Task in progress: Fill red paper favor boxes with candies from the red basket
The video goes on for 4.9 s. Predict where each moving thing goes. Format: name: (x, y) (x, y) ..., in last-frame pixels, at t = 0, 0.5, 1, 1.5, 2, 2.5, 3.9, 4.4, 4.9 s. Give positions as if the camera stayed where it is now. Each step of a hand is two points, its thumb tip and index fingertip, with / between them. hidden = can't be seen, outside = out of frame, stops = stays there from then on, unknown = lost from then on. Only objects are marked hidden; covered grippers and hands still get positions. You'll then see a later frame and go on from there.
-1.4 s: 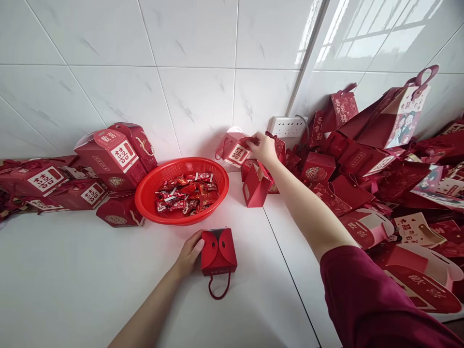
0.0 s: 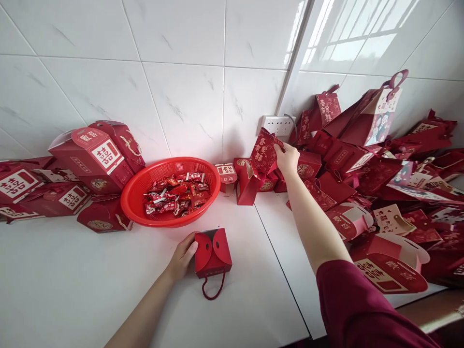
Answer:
red floral tapered favor box: (265, 154) (291, 199) (288, 199) (288, 199) (288, 199) (285, 200) hidden (390, 175) (382, 188)
tall plain red tapered box: (247, 183) (247, 183) (247, 183) (251, 188) (224, 152) stops
right hand: (277, 145)/(274, 149) (299, 180)/(297, 188) (251, 173)/(259, 162) (268, 175)/(264, 174) (233, 147)/(237, 136) (288, 196)/(290, 195) unknown

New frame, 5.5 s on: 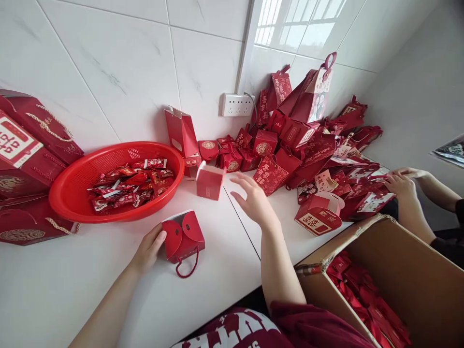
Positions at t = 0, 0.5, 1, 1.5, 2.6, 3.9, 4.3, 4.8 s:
pink-red box with curved top and label: (210, 182) (201, 175) stops
pink-red box with open rounded flaps and label: (320, 213) (320, 212) (244, 199) (211, 200) (222, 189) stops
red box with ribbon bow and gold emblem: (230, 156) (230, 156) (230, 156) (230, 156) (226, 157) (238, 154) (309, 205) (304, 219)
left hand: (167, 230)/(176, 224) (168, 230)/(178, 226) (168, 231)/(177, 227) (168, 232)/(177, 230) (167, 234)/(177, 232) (183, 254)/(164, 213) stops
right hand: (240, 190)/(234, 182) (308, 215)/(308, 208) (266, 207)/(256, 213) (238, 221)/(224, 230) (223, 159)/(227, 152) (239, 159)/(251, 140) (302, 205)/(329, 199) (294, 215)/(289, 202)

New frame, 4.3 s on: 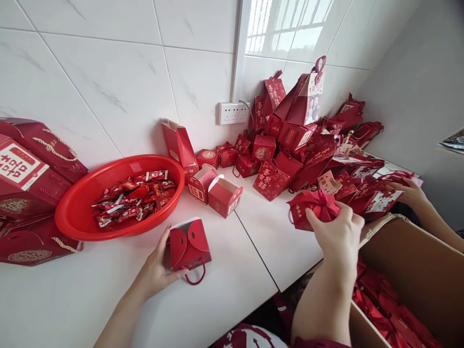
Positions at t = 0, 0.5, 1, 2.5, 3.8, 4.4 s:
red box with ribbon bow and gold emblem: (313, 210) (311, 223) (321, 227) stops
red box with ribbon bow and double-happiness label: (227, 155) (227, 155) (227, 155) hidden (347, 214) (347, 214)
red hexagonal box with gold emblem: (264, 148) (264, 148) (264, 148) (264, 148) (265, 150) (241, 134)
right hand: (306, 209)/(334, 201) (300, 219)/(293, 206) (258, 169)/(258, 163) unknown

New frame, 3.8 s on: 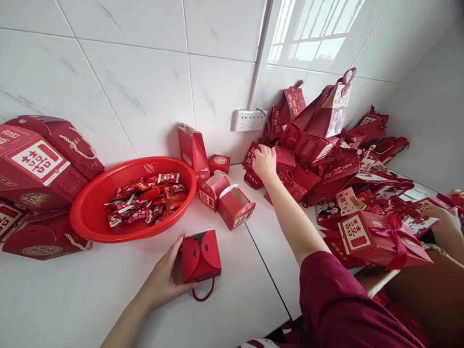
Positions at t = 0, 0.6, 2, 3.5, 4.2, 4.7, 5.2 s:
red hexagonal box with gold emblem: (281, 159) (259, 141) (210, 168) stops
small dark red box with ribbon and handle: (254, 178) (254, 178) (255, 178) (277, 167) stops
left hand: (196, 280)/(182, 232) (197, 280)/(183, 233) (197, 278)/(183, 231) (198, 282)/(183, 233) (142, 292)/(148, 259) outside outside
right hand: (256, 159)/(255, 152) (261, 160)/(274, 119) (248, 177)/(258, 164) unknown

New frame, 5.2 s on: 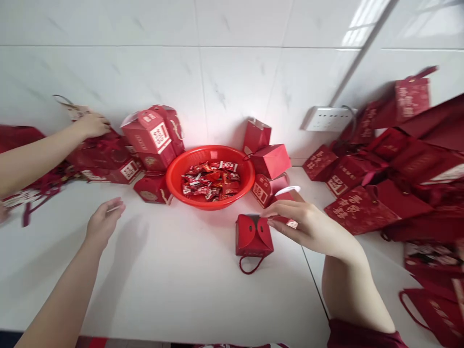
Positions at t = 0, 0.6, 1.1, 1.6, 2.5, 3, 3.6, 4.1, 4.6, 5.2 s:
red favor box with rope handle and rounded flaps: (253, 235) (253, 235) (257, 229) (256, 228) (237, 231) (238, 247) (231, 228) (230, 234) (238, 234) (235, 238)
red floral tapered favor box: (359, 210) (355, 205) (338, 215) (417, 242) (419, 250) stops
left hand: (128, 203)/(128, 203) (249, 253)/(234, 205) (248, 250)/(241, 209) (248, 251)/(240, 209) (235, 248)/(222, 215) unknown
right hand: (274, 221)/(265, 220) (366, 208)/(371, 205) (357, 214)/(364, 217) (437, 220)/(454, 224) (255, 232)/(254, 212) (268, 257)/(260, 252) (261, 222)/(261, 215) (239, 247)/(234, 241) (250, 220)/(261, 237) (232, 240)/(241, 250)

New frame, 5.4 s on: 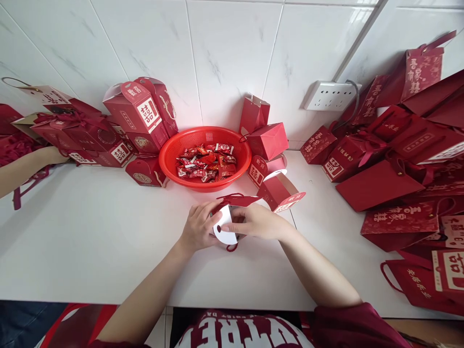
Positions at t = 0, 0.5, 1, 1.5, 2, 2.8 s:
red favor box with rope handle and rounded flaps: (228, 222) (224, 214) (224, 215) (230, 220) stops
left hand: (228, 231)/(224, 213) (224, 230)/(196, 201) (222, 234)/(202, 193) (228, 239)/(226, 200) unknown
right hand: (224, 228)/(236, 234) (242, 218)/(240, 225) (241, 228)/(221, 197) (244, 241)/(229, 198) (242, 240)/(228, 197) (241, 239)/(227, 195)

